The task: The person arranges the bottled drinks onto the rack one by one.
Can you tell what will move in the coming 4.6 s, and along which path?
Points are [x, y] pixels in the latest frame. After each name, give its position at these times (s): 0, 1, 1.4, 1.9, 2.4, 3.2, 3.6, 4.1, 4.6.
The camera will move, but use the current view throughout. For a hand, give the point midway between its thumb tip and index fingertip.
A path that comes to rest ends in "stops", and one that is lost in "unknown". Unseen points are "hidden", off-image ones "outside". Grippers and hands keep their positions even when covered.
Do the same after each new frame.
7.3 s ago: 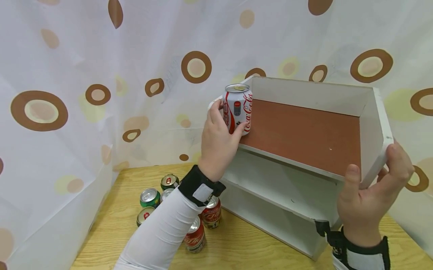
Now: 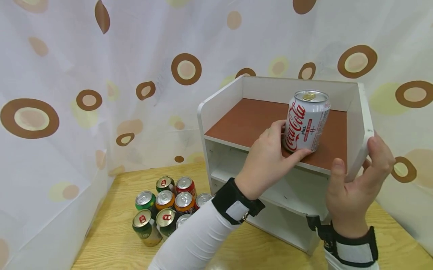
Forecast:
red cola can with blue markings: [183, 222] [183, 222] [183, 222] [183, 222] [183, 222] [183, 222] [183, 222] [183, 222] [188, 234]

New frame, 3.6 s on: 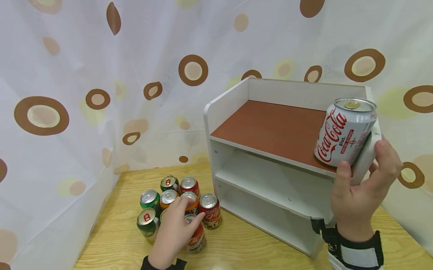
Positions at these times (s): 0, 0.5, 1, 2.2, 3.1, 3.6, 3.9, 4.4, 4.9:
left hand: [206, 206] [208, 213] [210, 218] [210, 223] [209, 225] [213, 229] [214, 228] [214, 229] [212, 223]

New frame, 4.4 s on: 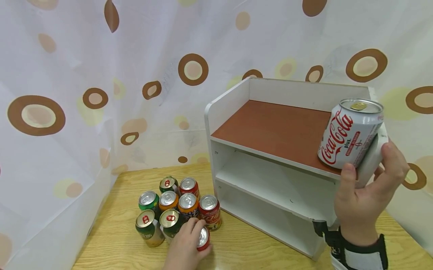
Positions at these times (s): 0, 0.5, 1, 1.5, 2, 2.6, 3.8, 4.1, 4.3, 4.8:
red cola can with blue markings: [202, 240] [199, 236] [190, 213] [190, 181] [192, 165] [207, 136] [226, 123] [227, 120] stops
left hand: [214, 231] [212, 225] [203, 200] [203, 169] [206, 152] [219, 123] [237, 106] stops

